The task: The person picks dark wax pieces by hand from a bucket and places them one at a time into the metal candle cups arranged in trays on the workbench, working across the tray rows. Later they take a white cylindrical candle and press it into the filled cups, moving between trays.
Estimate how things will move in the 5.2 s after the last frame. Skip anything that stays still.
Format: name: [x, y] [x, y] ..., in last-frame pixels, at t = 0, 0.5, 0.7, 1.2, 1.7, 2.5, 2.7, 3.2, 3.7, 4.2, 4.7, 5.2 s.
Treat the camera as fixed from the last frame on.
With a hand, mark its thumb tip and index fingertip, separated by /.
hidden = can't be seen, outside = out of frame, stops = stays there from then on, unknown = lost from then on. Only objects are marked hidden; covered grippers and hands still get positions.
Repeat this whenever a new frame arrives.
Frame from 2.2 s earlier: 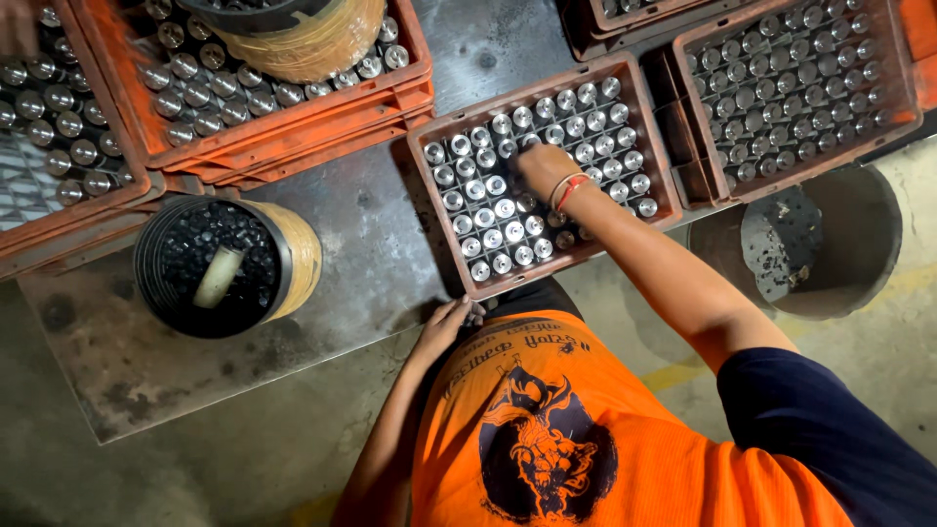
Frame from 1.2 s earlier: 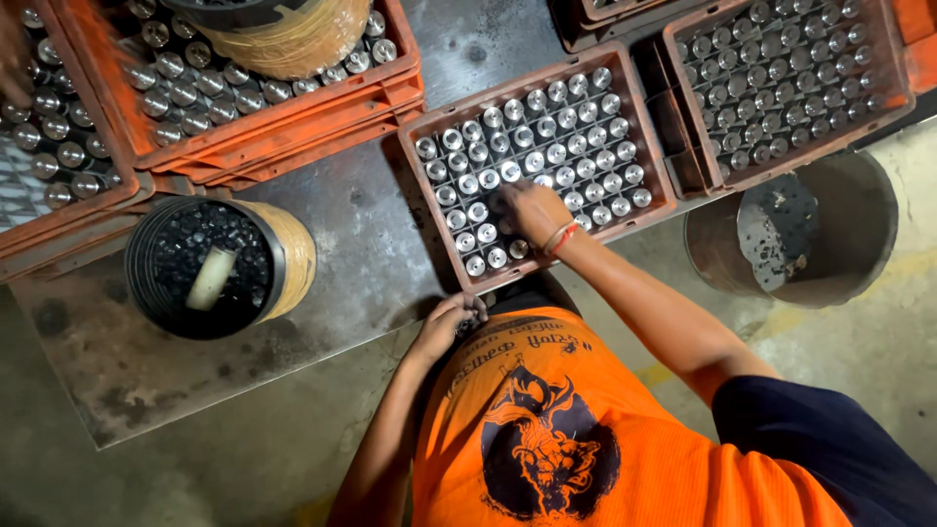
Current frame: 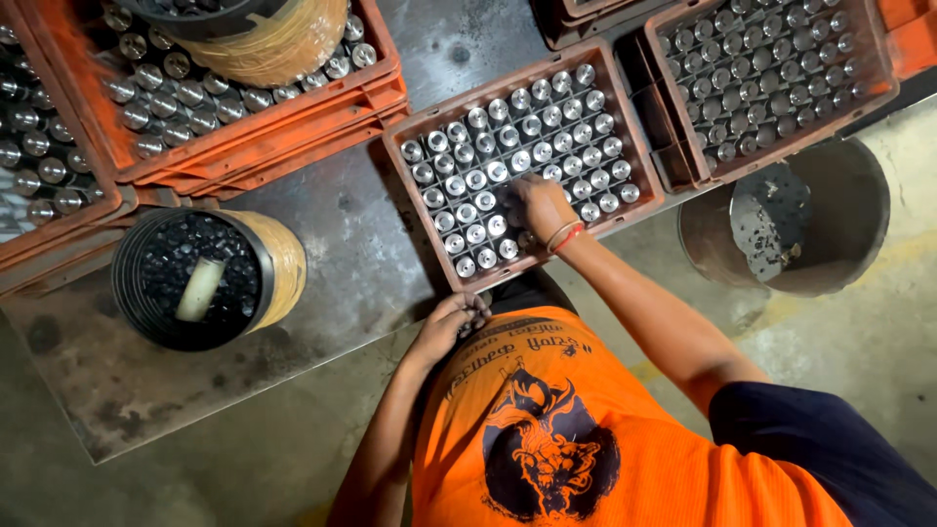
handful of dark wax pieces: [471, 319] [465, 314] [468, 308] [481, 291] [487, 293] [486, 276] [485, 280] [480, 273] [467, 280] [467, 270] [472, 264] [477, 276]
left hand: [474, 310]/[485, 303] [467, 288]/[478, 291] [467, 282]/[480, 283] [474, 262]/[488, 279] [489, 276]/[503, 277] [490, 255]/[499, 261] [484, 257]/[495, 269] [476, 245]/[494, 254] [473, 273]/[481, 265] [483, 266]/[477, 244] [484, 258]/[468, 230] [477, 268]/[489, 262]
right hand: [508, 214]/[505, 202] [513, 210]/[510, 188] [504, 211]/[511, 187] [493, 255]/[494, 245] [526, 197]/[526, 188] [497, 268]/[490, 253] [499, 274]/[490, 266] [488, 256]/[488, 246] [522, 160]/[513, 155] [516, 176]/[512, 162] [491, 266]/[473, 258] [475, 122]/[468, 117]

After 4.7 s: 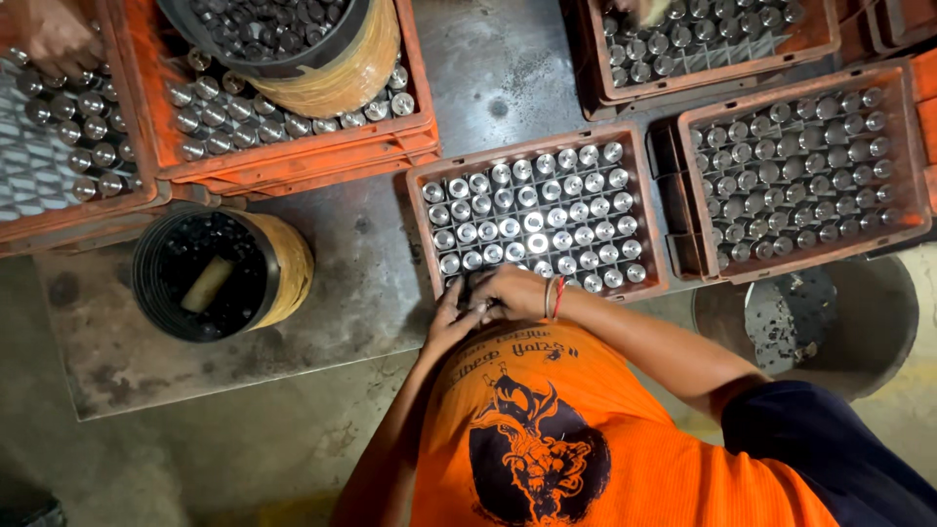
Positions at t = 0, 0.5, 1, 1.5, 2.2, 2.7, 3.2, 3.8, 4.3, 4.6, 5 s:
handful of dark wax pieces: [471, 305] [474, 318] [470, 309] [473, 311] [461, 324] [476, 302] [477, 317] stops
left hand: [484, 301]/[475, 271] [476, 310]/[489, 306] [481, 305]/[486, 294] [482, 314]/[486, 295] [475, 322]/[480, 314] [489, 309]/[461, 255] [486, 319]/[494, 309] [487, 318]/[494, 312] [475, 326]/[488, 318] stops
right hand: [488, 313]/[472, 302] [501, 172]/[496, 166] [486, 204]/[503, 192] [501, 235]/[499, 227] [514, 166]/[528, 165] [474, 313]/[476, 301] [541, 156]/[551, 159] [549, 154]/[558, 150] [547, 159]/[551, 151] [541, 163]/[543, 151] [535, 160]/[545, 153]

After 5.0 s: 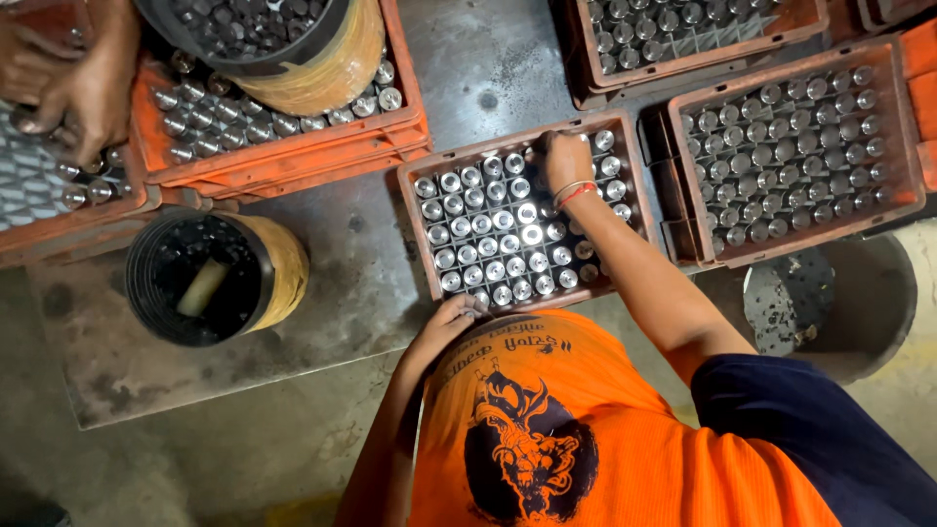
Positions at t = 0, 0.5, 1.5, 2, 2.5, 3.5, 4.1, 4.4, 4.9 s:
handful of dark wax pieces: [470, 310] [471, 311] [462, 305] [475, 302] [466, 310] [475, 290] [472, 314] [490, 311] [512, 309]
left hand: [476, 314]/[485, 308] [477, 315]/[486, 311] [471, 309]/[478, 290] [482, 297]/[472, 260] [473, 320]/[484, 311] [474, 269]/[482, 253] [485, 307]/[490, 298] [508, 306]/[508, 301] [523, 302]/[522, 294]
right hand: [527, 152]/[537, 144] [512, 166]/[510, 160] [487, 160]/[485, 154] [488, 316]/[469, 300] [553, 135]/[556, 123] [479, 288]/[480, 281] [574, 131]/[570, 120] [575, 138]/[574, 138] [561, 214]/[561, 196]

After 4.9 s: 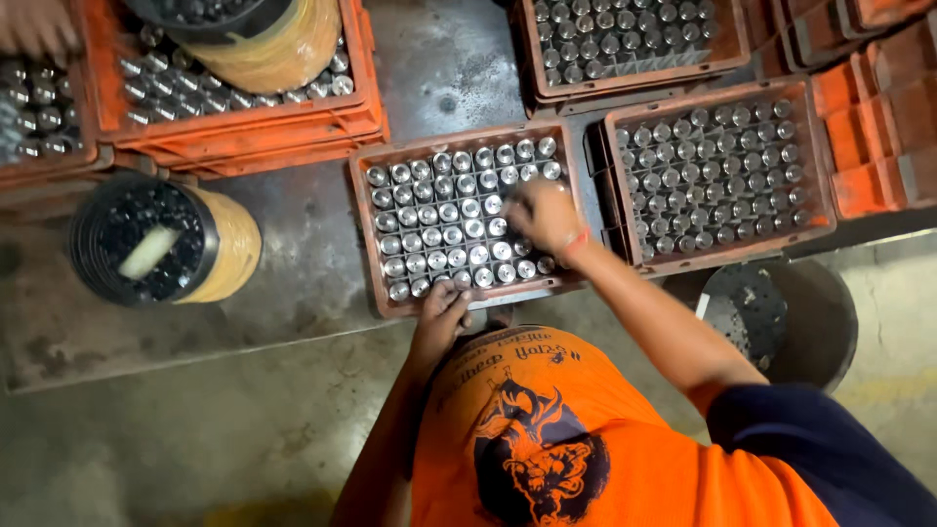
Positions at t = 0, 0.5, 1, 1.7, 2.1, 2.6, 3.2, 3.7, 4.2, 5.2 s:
handful of dark wax pieces: [457, 303] [469, 304] [443, 308] [438, 282] [455, 277] [362, 290] [192, 288] hidden hidden [445, 317]
left hand: [467, 296]/[468, 290] [481, 294]/[479, 286] [450, 309]/[453, 298] [448, 277]/[444, 260] [467, 274]/[453, 243] [370, 279]/[365, 268] [200, 275]/[192, 268] [210, 219]/[201, 222] [148, 201]/[154, 221] [451, 301]/[454, 323]
right hand: [504, 212]/[507, 196] [512, 216]/[515, 207] [538, 136]/[551, 137] [519, 181]/[528, 170] [475, 276]/[471, 267] [514, 165]/[514, 163] [511, 172]/[525, 162] [537, 202]/[551, 195] [549, 229]/[561, 219] [489, 221]/[493, 212]

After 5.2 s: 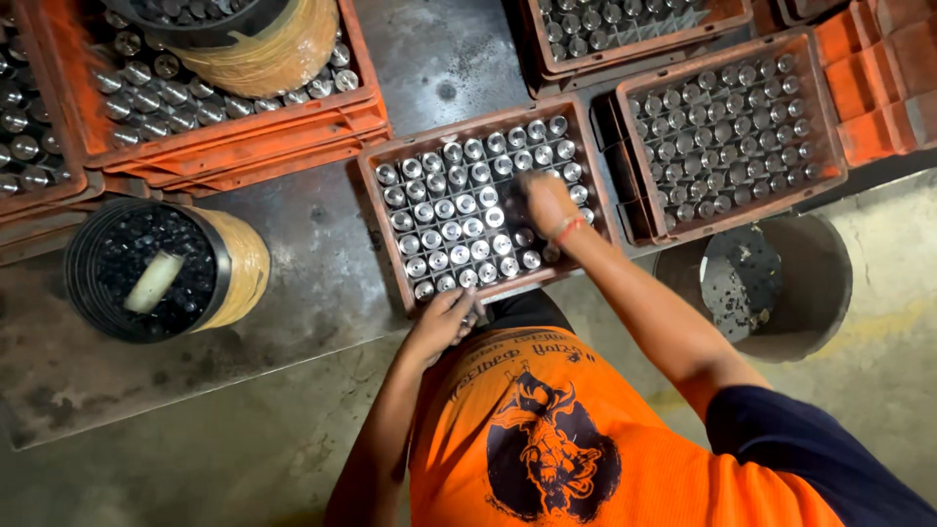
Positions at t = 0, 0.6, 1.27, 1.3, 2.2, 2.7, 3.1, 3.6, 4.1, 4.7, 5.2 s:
handful of dark wax pieces: [468, 312] [470, 312] [466, 296] [466, 295] [459, 297] [477, 292] [472, 302] [463, 297] [474, 281] [450, 296] [466, 275]
left hand: [473, 294]/[478, 316] [478, 301]/[487, 301] [469, 270]/[483, 289] [466, 269]/[482, 289] [465, 274]/[469, 287] [476, 267]/[488, 279] [473, 281]/[488, 289] [468, 272]/[475, 276] [482, 264]/[485, 271] [454, 281]/[460, 273] [470, 262]/[472, 259]
right hand: [504, 208]/[507, 199] [506, 190]/[510, 181] [497, 245]/[499, 235] [507, 223]/[510, 213] [526, 185]/[528, 172] [500, 269]/[491, 249] [577, 139]/[566, 135] [559, 138]/[559, 129] [501, 265]/[496, 254] [535, 184]/[533, 182] [491, 264]/[488, 237]

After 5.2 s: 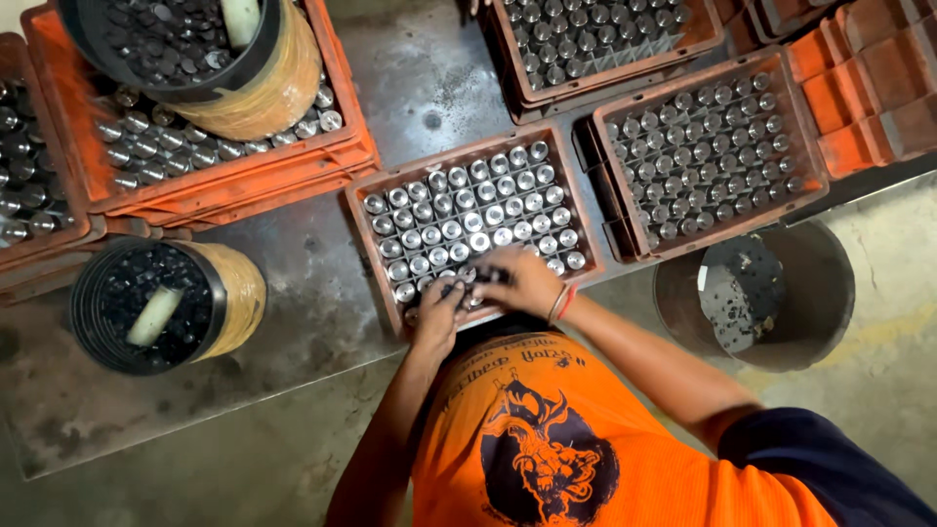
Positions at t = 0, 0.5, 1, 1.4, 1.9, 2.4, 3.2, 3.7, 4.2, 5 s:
handful of dark wax pieces: [458, 296] [468, 305] [472, 311] [460, 297] [471, 308] [449, 312] [456, 317] [463, 323] [454, 325] [453, 317]
left hand: [462, 283]/[463, 281] [476, 287]/[481, 285] [474, 298]/[489, 291] [470, 288]/[479, 282] [476, 297]/[488, 291] [447, 298]/[467, 286] [461, 300]/[464, 298] [472, 308]/[468, 305] [464, 303]/[463, 306] [465, 302]/[474, 303]
right hand: [479, 287]/[475, 260] [512, 243]/[512, 227] [526, 191]/[523, 190] [491, 264]/[486, 242] [495, 301]/[487, 292] [559, 209]/[554, 194] [549, 198]/[550, 191] [480, 309]/[478, 298] [507, 237]/[506, 226] [493, 246]/[495, 236]

